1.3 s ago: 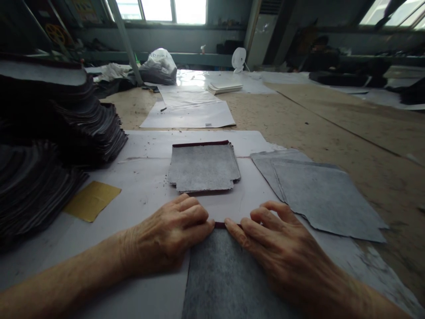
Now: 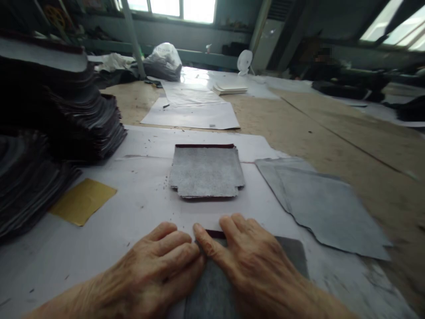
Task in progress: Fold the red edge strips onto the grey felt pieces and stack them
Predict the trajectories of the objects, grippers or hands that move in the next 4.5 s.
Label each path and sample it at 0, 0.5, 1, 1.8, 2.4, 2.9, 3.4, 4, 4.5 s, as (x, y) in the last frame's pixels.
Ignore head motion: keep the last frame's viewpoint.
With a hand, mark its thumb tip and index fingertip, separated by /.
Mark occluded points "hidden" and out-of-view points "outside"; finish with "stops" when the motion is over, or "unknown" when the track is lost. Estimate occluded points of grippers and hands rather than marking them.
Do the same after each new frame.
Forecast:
grey felt piece with red edge: (244, 291) (246, 290) (249, 291) (247, 288) (247, 292) (252, 295) (254, 299) (250, 285) (246, 238)
left hand: (189, 282)/(212, 266) (230, 256)/(245, 232) (284, 242)/(299, 246) (289, 260)/(302, 248) (285, 252)/(300, 257) (258, 249)/(285, 249) (241, 245)/(262, 224) (256, 249)/(264, 251) (220, 200)/(210, 217)
right hand: (225, 254)/(198, 228) (350, 306)/(302, 267) (339, 300)/(297, 255) (338, 285)/(320, 258) (327, 277)/(298, 246) (326, 289)/(291, 254) (334, 275)/(305, 246) (276, 244)/(278, 258) (269, 190)/(280, 207)

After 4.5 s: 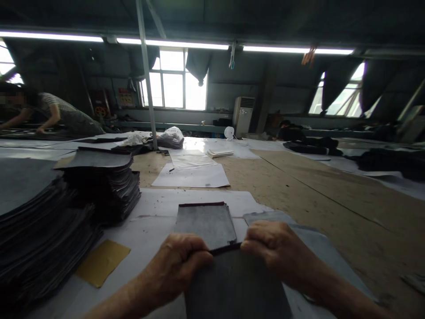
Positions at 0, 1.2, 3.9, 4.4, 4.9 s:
grey felt piece with red edge: (236, 291) (202, 227) stops
grey felt piece with red edge: (319, 257) (319, 257) outside outside outside
left hand: (211, 251)/(205, 268) (181, 200)/(183, 196) (283, 257)/(275, 245) (237, 308)/(244, 285) (234, 300)/(242, 289)
right hand: (243, 241)/(252, 255) (247, 215)/(243, 214) outside unknown

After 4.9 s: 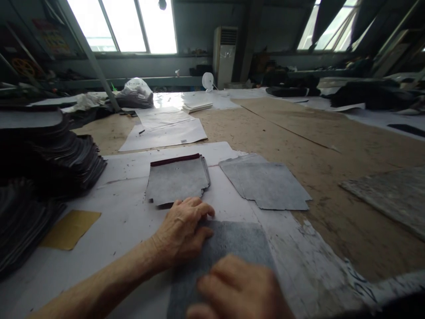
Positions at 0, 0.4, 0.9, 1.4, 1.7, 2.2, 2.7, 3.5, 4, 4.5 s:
grey felt piece with red edge: (224, 270) (220, 272) (218, 273) (216, 273) (211, 272) (209, 266) (205, 256) (207, 258) (214, 271) (235, 275)
left hand: (206, 228)/(214, 219) (210, 224)/(222, 226) (202, 232)/(222, 228) (193, 225)/(213, 225) (186, 223)/(204, 227) (180, 225)/(197, 226) (165, 229)/(184, 225) (165, 253)/(181, 244) (168, 244)/(191, 239) (247, 227)/(256, 222)
right hand: (200, 291)/(208, 302) (232, 221)/(224, 223) (234, 231)/(224, 230) (228, 232)/(220, 233) (230, 229)/(221, 229) (215, 240)/(204, 230) (215, 233)/(194, 221) (217, 236)/(187, 221) (250, 237)/(231, 228) (278, 265)/(254, 250)

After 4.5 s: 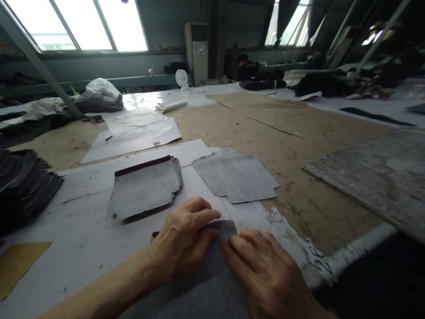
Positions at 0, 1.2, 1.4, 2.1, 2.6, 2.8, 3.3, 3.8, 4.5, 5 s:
grey felt piece with red edge: (196, 284) (207, 267) (206, 264) (201, 268) (201, 272) (202, 272) (204, 273) (201, 281) (198, 290) (178, 292)
left hand: (213, 226)/(223, 219) (217, 232)/(236, 224) (220, 235)/(235, 225) (225, 239)/(236, 236) (219, 236)/(236, 236) (218, 237)/(236, 234) (200, 237)/(221, 229) (192, 233)/(202, 217) (194, 235)/(197, 237) (198, 241)/(201, 234)
right hand: (242, 260)/(222, 249) (253, 248)/(232, 231) (252, 244)/(232, 231) (252, 236)/(235, 221) (251, 232)/(233, 226) (252, 241)/(233, 233) (252, 246)/(232, 232) (253, 240)/(234, 230) (232, 226)/(229, 234) (213, 225)/(219, 240)

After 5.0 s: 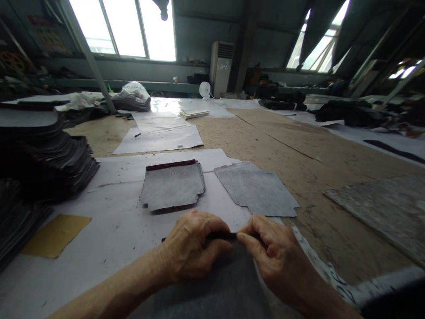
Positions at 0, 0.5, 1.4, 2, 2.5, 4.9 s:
grey felt piece with red edge: (209, 285) (198, 258) (176, 185) (176, 188) hidden (172, 184)
grey felt piece with red edge: (263, 192) (263, 192) (263, 192) (263, 192) (263, 192) (216, 277)
left hand: (228, 243)/(229, 238) (220, 225)/(210, 242) (153, 162)/(154, 167) (187, 182)/(188, 167) unknown
right hand: (243, 231)/(249, 246) (225, 220)/(234, 234) (192, 157)/(197, 161) (198, 157)/(202, 157) unknown

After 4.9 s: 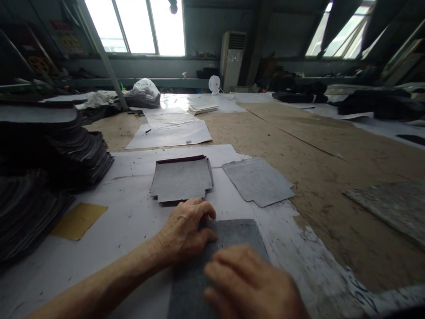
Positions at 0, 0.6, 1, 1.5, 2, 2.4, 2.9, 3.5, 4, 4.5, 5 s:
grey felt piece with red edge: (222, 270) (218, 267) (217, 266) (211, 265) (207, 263) (208, 263) (207, 260) (204, 253) stops
left hand: (210, 233)/(214, 221) (205, 224)/(221, 226) (203, 231)/(219, 228) (202, 230)/(216, 226) (202, 229)/(214, 194) (200, 225)/(213, 200) (186, 231)/(199, 229) (182, 228)/(198, 220) (172, 230)/(185, 219) (175, 228)/(186, 228) (167, 257)/(178, 250)

